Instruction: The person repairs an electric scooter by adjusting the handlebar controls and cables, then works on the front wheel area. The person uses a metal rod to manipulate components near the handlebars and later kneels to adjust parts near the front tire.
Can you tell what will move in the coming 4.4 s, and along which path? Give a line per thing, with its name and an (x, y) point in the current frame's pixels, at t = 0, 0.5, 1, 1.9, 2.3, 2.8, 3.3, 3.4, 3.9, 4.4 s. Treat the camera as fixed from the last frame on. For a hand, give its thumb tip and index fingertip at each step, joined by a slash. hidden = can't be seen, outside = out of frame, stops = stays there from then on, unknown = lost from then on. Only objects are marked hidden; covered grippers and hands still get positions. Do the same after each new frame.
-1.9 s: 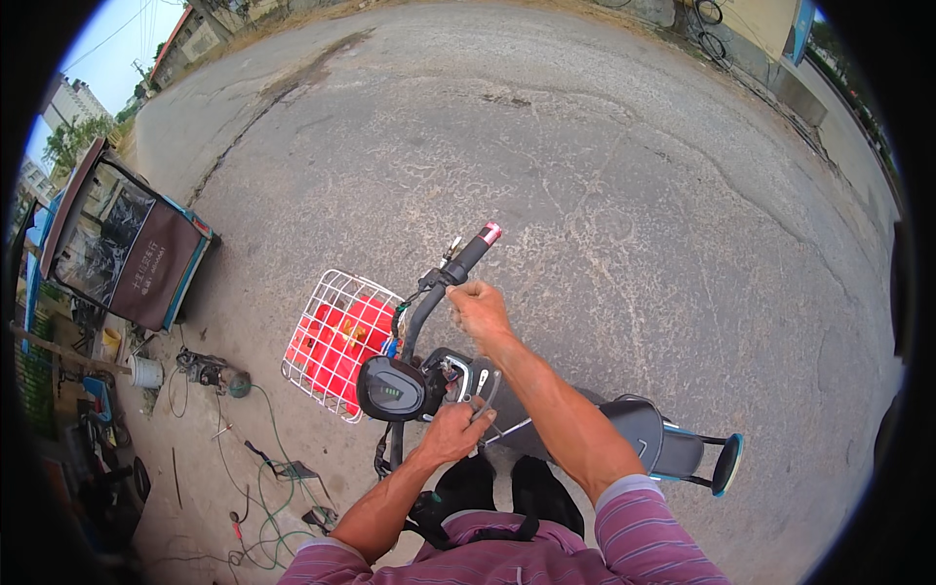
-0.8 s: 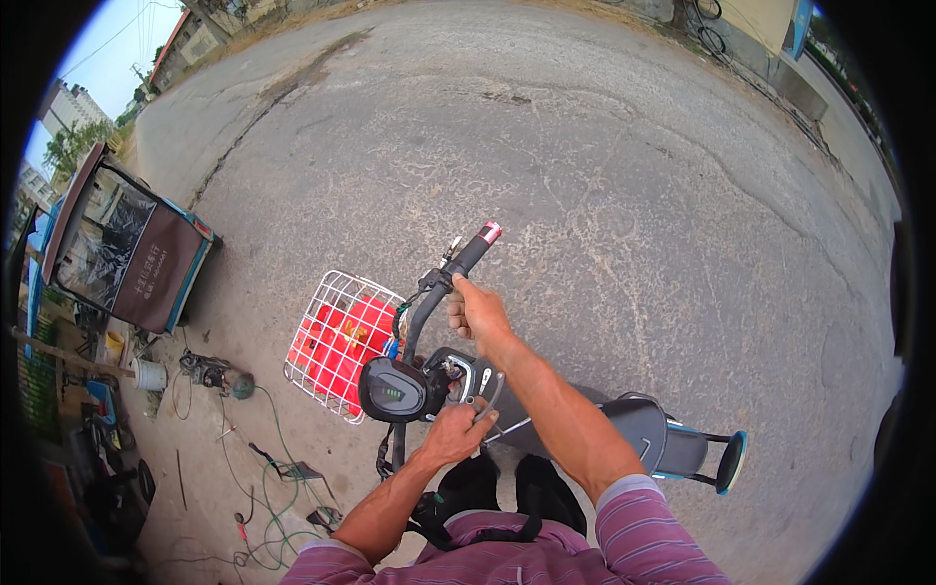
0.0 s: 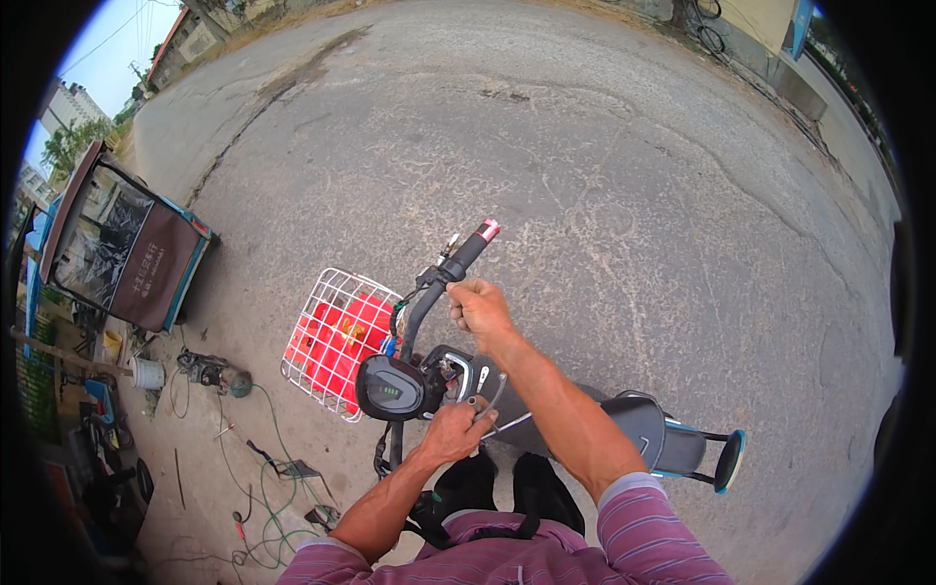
metal T-handle socket wrench: (497, 430) (498, 428) (500, 422) (520, 357) (520, 350) (522, 343) (522, 366) (513, 373) (425, 367) (405, 351)
silver brake lever assembly: (491, 404) (489, 402) (465, 376) (479, 314) (476, 310) (479, 313) (487, 317) (474, 316) (386, 287) (393, 272)
left hand: (494, 416)/(485, 419) (493, 414)/(483, 418) (483, 388)/(486, 401) (495, 318)/(500, 331) (493, 315)/(497, 326) (495, 317)/(502, 326) (505, 322)/(512, 342) (493, 323)/(501, 346) (416, 286)/(413, 281) (415, 272)/(415, 296)
right hand: (455, 275)/(450, 294) (457, 284)/(457, 292) (555, 370)/(544, 369) (567, 385)/(555, 390) (565, 374)/(547, 374) (566, 375)/(565, 358) (587, 387)/(586, 382) (587, 379)/(584, 378) (455, 292)/(449, 307) (449, 291)/(440, 301)

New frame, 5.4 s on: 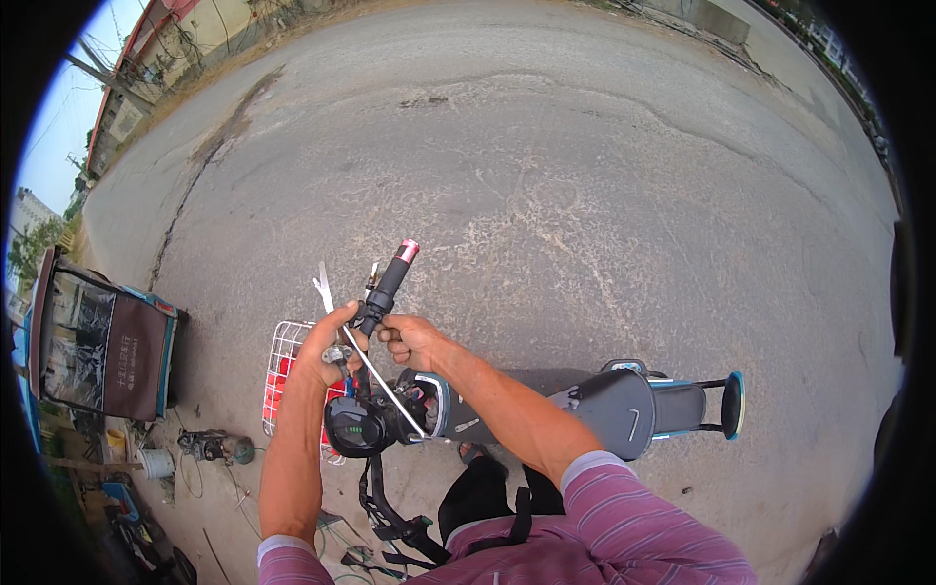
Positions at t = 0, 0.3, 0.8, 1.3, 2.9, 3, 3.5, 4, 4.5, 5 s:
left hand: (351, 299)/(360, 323) (348, 300)/(357, 331) (348, 302)/(362, 327) (350, 302)/(359, 329) (358, 302)/(364, 337) (357, 301)/(364, 337) (359, 303)/(365, 342) (359, 304)/(368, 333) stops

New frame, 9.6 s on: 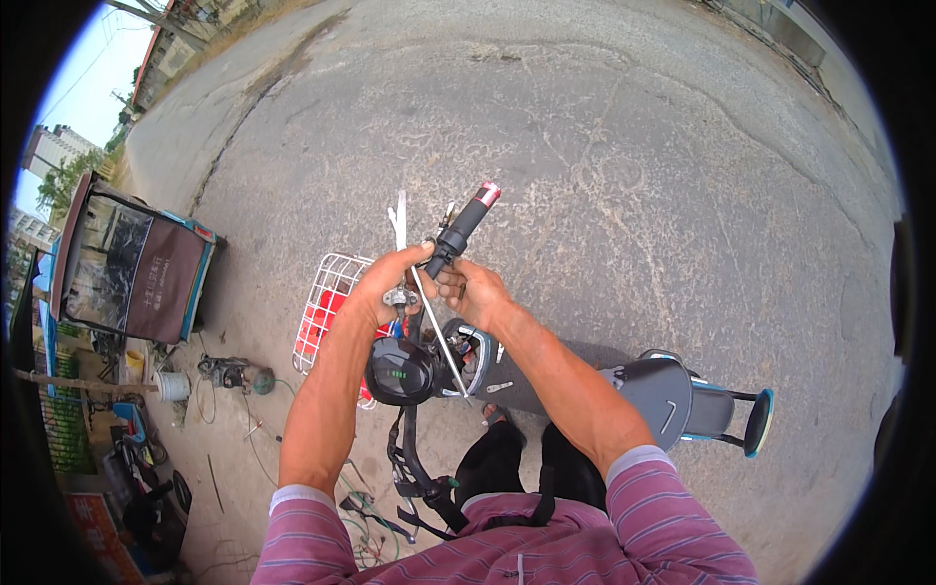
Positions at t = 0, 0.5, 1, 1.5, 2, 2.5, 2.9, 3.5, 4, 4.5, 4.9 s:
metal T-handle socket wrench: (436, 325) (437, 327) (436, 327) (443, 336) (402, 353) (581, 363) (664, 385) (644, 385) (640, 378) (638, 387) (638, 387)
silver brake lever assembly: (401, 243) (402, 244) (401, 242) (396, 248) (338, 278) (481, 315) (506, 337) (501, 296) (409, 256) (377, 257) (403, 270)
small black clamp with bolts: hidden hidden hidden hidden (506, 322) hidden hidden hidden hidden (614, 410) (606, 411)
black brake lever housing with cable: hidden hidden hidden hidden (422, 249) (422, 249) (422, 249) (422, 249) (422, 249) (401, 236) (424, 247)
left hand: (427, 242)/(430, 270) (429, 242)/(431, 267) (430, 246)/(430, 266) (424, 251)/(423, 268) (366, 272)/(391, 292) (505, 315)/(511, 339) (513, 331)/(515, 350) (499, 310)/(501, 309) (416, 270)/(400, 253) (390, 262)/(389, 272) (404, 251)/(398, 264)
right hand: (453, 260)/(444, 266) (448, 269)/(445, 267) (458, 256)/(448, 260) (449, 255)/(444, 258) (503, 313)/(491, 302) (531, 422)/(541, 424) (647, 408)/(655, 417) (648, 422)/(655, 415) (633, 404)/(634, 401) (603, 408)/(603, 407) (603, 415)/(602, 416)

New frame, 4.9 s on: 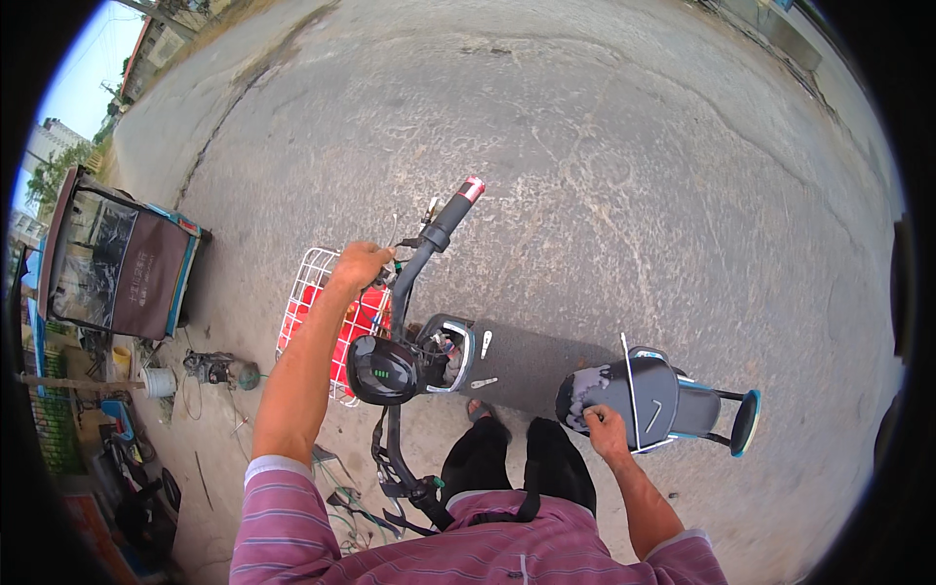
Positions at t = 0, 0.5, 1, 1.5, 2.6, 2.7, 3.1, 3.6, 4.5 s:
silver brake lever assembly: (386, 266) (411, 202) (412, 214) (413, 218) (418, 216) (421, 214) stops
small black clamp with bolts: (593, 410) (582, 412) (547, 390) (472, 304) (431, 249) stops
left hand: (388, 247)/(381, 260) (413, 207)/(405, 205) (419, 221)/(418, 219) stops
right hand: (590, 413)/(588, 413) (584, 395)/(576, 399) (548, 375)/(529, 377) (476, 290)/(463, 294) (433, 261)/(442, 254) (432, 265)/(442, 254) (436, 265)/(441, 251) (443, 265)/(448, 254) (444, 265)/(453, 258)

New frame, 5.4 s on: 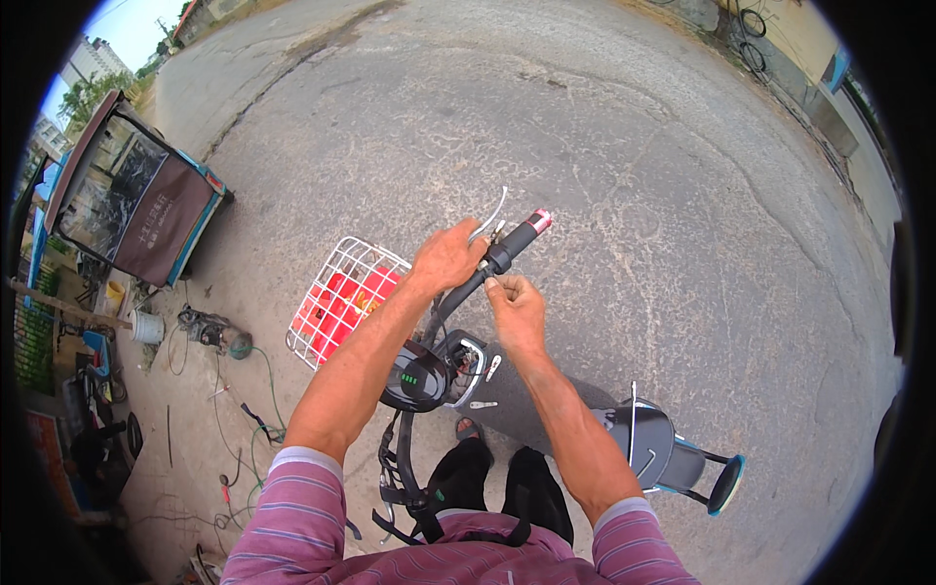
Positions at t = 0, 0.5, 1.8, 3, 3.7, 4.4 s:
silver brake lever assembly: (483, 227) (481, 228) (481, 224) (461, 231) stops
left hand: (483, 240)/(472, 226) (481, 240)/(471, 226) (480, 239)/(470, 225) (474, 240)/(468, 236) (472, 239)/(466, 243) (472, 238)/(468, 247)
right hand: (492, 279)/(493, 286) (496, 274)/(484, 294) (495, 274)/(484, 288) (504, 319)/(499, 310) (492, 286)/(490, 280) (480, 288)/(484, 284)

